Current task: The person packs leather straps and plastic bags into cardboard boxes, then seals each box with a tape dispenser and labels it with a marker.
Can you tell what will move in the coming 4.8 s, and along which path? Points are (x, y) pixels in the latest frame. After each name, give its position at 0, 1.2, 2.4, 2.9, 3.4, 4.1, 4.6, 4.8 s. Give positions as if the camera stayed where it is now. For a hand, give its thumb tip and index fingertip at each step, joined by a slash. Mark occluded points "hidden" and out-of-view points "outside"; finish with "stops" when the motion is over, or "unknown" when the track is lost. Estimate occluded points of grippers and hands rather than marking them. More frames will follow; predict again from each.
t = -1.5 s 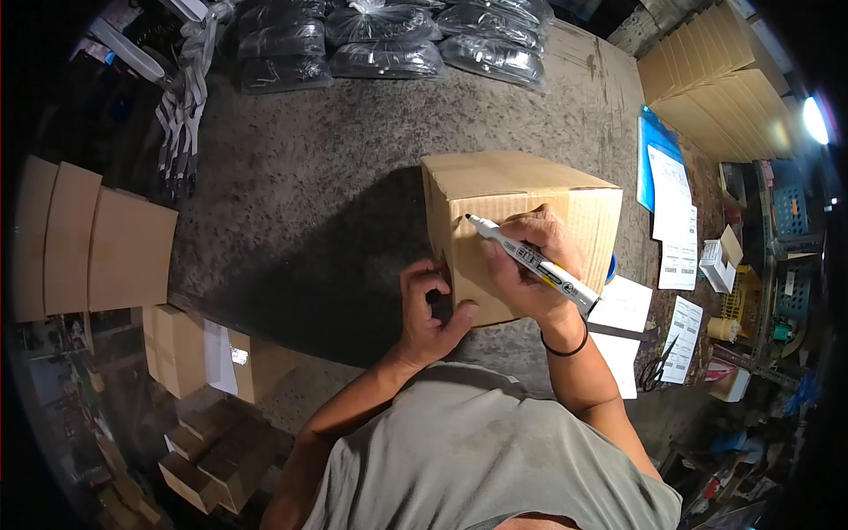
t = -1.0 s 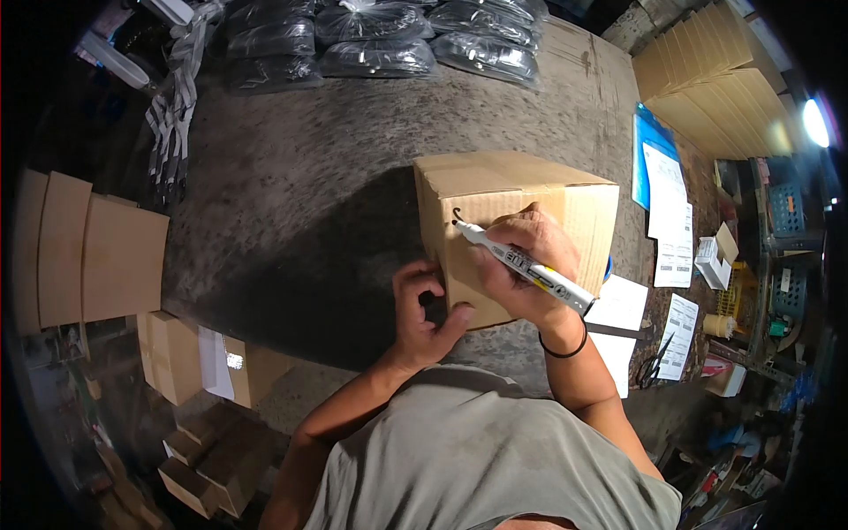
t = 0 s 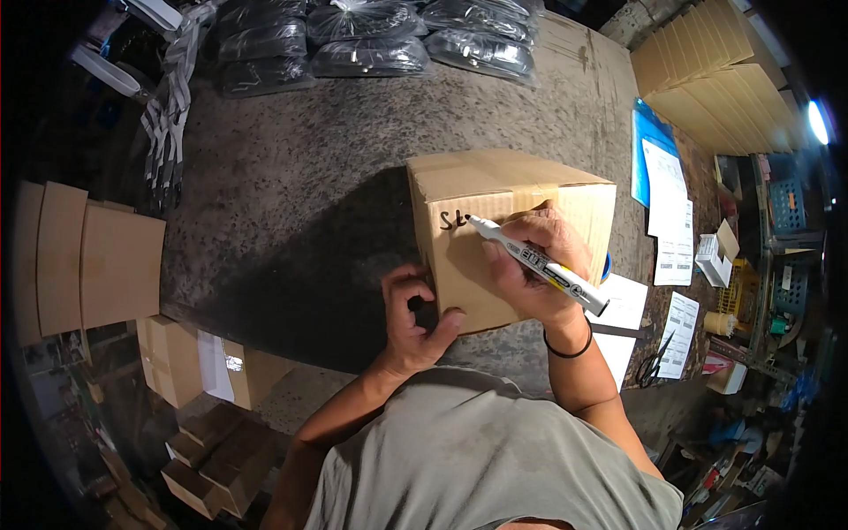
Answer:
sealed cardboard box: (504, 232) (505, 229) (506, 230) (505, 228) (506, 228) (469, 244) (461, 230) (459, 232)
white marker pen: (538, 264) (545, 267) (558, 263) (559, 254) (568, 255) (602, 258) (586, 255) (589, 259)
black marker cap: (415, 303) (414, 303) (411, 300) (409, 299) (411, 300) (387, 298) (382, 290) (380, 287)
left hand: (458, 313)/(430, 292) (460, 314)/(427, 292) (458, 312)/(424, 289) (458, 311)/(425, 290) (460, 313)/(424, 290) (420, 298)/(388, 273) (389, 265)/(368, 249) (385, 269)/(365, 253)
right hand: (498, 242)/(513, 232) (506, 236)/(522, 227) (517, 234)/(533, 225) (525, 227)/(540, 220) (530, 228)/(548, 222) (574, 231)/(605, 208) (566, 248)/(604, 224) (568, 252)/(608, 228)

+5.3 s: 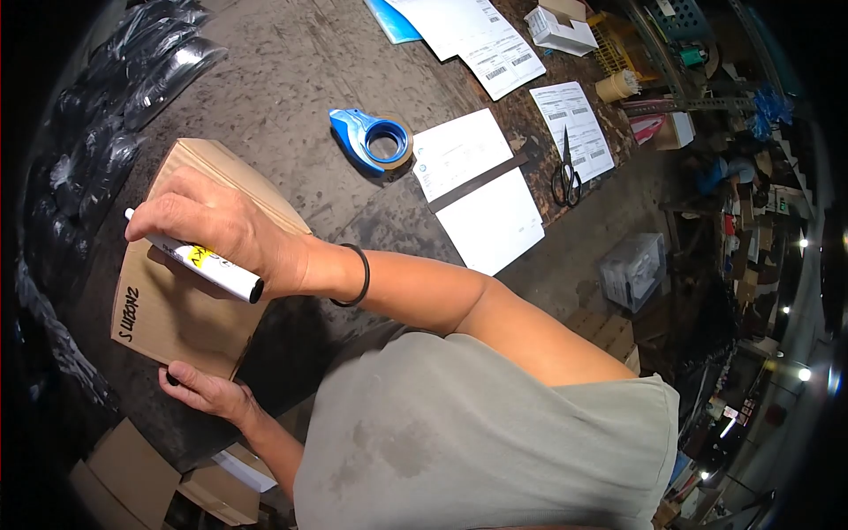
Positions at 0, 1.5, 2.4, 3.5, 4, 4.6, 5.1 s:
white marker pen: (196, 257) (176, 266) (180, 260) (180, 245) (190, 244) (189, 240) (183, 236)
left hand: (169, 364)/(165, 358) (188, 354)/(182, 352) stops
right hand: (161, 261)/(136, 238) (167, 274)/(147, 267) (162, 268)/(148, 258) (162, 256)/(149, 243) (172, 251)/(155, 242) (169, 247)/(152, 237) (166, 239)/(153, 230)

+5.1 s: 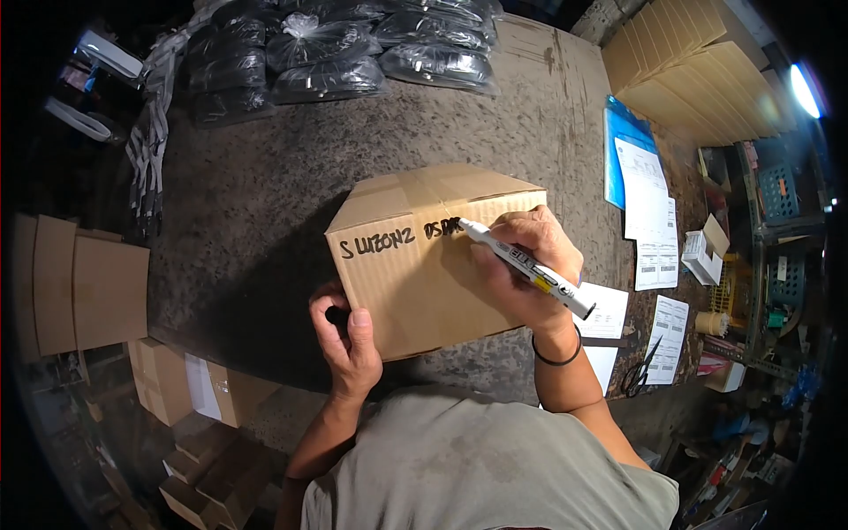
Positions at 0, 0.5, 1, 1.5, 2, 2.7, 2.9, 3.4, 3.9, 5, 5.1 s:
sealed cardboard box: (436, 260) (433, 260) (431, 261) (364, 256) (404, 261) (425, 260) (425, 260) (426, 259) (424, 261) (452, 282) (445, 295)
white marker pen: (526, 266) (535, 266) (546, 264) (545, 275) (573, 266) (567, 259) (566, 264) (569, 261) (579, 266) hidden hidden
black marker cap: (335, 315) (334, 315) (333, 314) (309, 308) (323, 313) (332, 313) (333, 314) (333, 314) (332, 316) (354, 352) (342, 367)
right hand: (490, 243)/(506, 236) (493, 242)/(513, 234) (503, 239)/(523, 229) (515, 237)/(538, 221) (523, 240)/(548, 233) (519, 232)/(540, 226) (518, 239)/(539, 232) (527, 234)/(547, 227) (527, 234)/(551, 231) (527, 325)/(531, 290) (512, 347)/(517, 311)

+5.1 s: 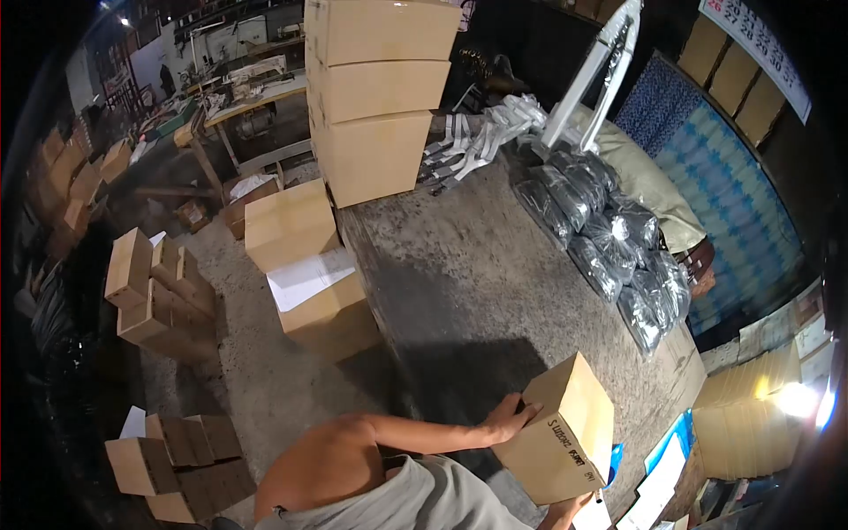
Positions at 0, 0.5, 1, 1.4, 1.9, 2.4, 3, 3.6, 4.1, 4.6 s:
sealed cardboard box: (559, 429) (554, 398) (456, 58) outside outside outside stops
white marker pen: hidden hidden hidden outside outside (337, 6) (440, 478) outside outside outside
black marker cap: (519, 405) (425, 400) (213, 62) hidden hidden hidden hidden outside outside outside
printed paper sheets with blue logo: (591, 515) (591, 515) (591, 515) (591, 515) (591, 515) (591, 515) (591, 515) (591, 515) (591, 515) outside
left hand: (540, 404)/(524, 410) (435, 412)/(439, 400) (188, 80)/(251, 48) outside outside (287, 14)/(296, 9) (413, 441)/(429, 428) outside (575, 495)/(570, 491) (583, 495)/(575, 495)
right hand: (596, 470)/(608, 456) (572, 491)/(594, 474) (512, 167)/(535, 138) outside outside (332, 14)/(346, 2) (394, 462)/(430, 466) outside outside outside

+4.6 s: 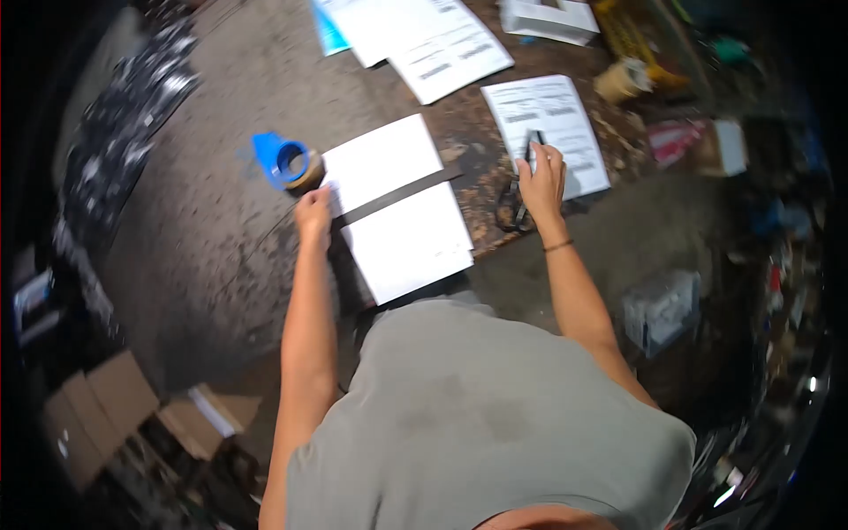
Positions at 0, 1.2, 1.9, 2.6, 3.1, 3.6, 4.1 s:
white marker pen: (534, 154) (542, 175) hidden hidden hidden hidden hidden
printed paper sheets with blue logo: (396, 208) (257, 346) outside (220, 512) (170, 497) (138, 520) (126, 519)
dark metal ruler: (396, 196) (491, 186) hidden hidden hidden hidden hidden
left hand: (327, 186)/(329, 194) (242, 403)/(239, 394) outside outside/(234, 527) (186, 510)/(181, 509) (139, 512)/(130, 505) (131, 511)/(119, 497)
right hand: (518, 166)/(527, 151) (469, 163)/(479, 144) (220, 469)/(188, 446) (217, 505)/(212, 499) (173, 479)/(165, 472) (129, 490)/(114, 481) unknown

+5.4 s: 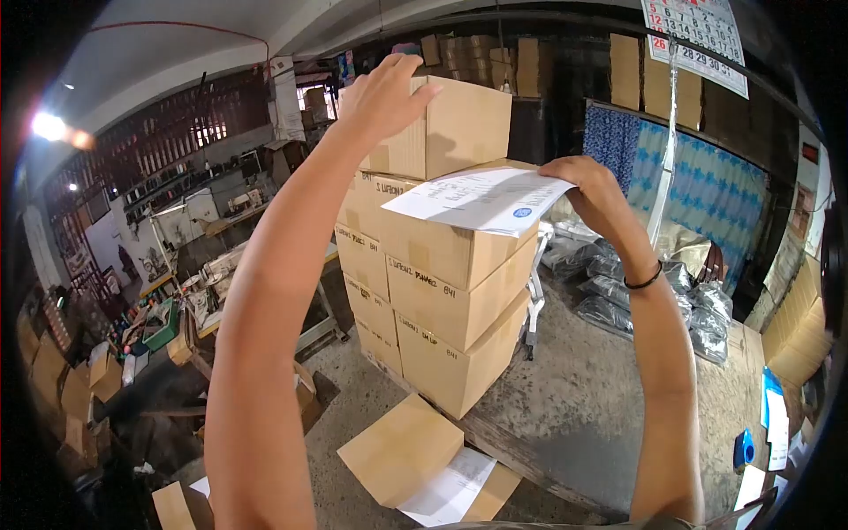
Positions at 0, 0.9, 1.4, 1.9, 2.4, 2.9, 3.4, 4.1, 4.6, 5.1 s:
sealed cardboard box: (435, 126) (424, 123) (486, 182) stops
printed paper sheets with blue logo: (484, 199) (446, 192) (460, 189) (460, 189) hidden hidden hidden hidden hidden hidden
left hand: (433, 82)/(416, 70) (425, 82)/(416, 56) (369, 284)/(356, 250) outside/(434, 528) outside outside unknown
right hand: (563, 184)/(549, 169) (522, 193)/(500, 175) (595, 337)/(601, 310) (510, 503)/(501, 483) outside outside unknown

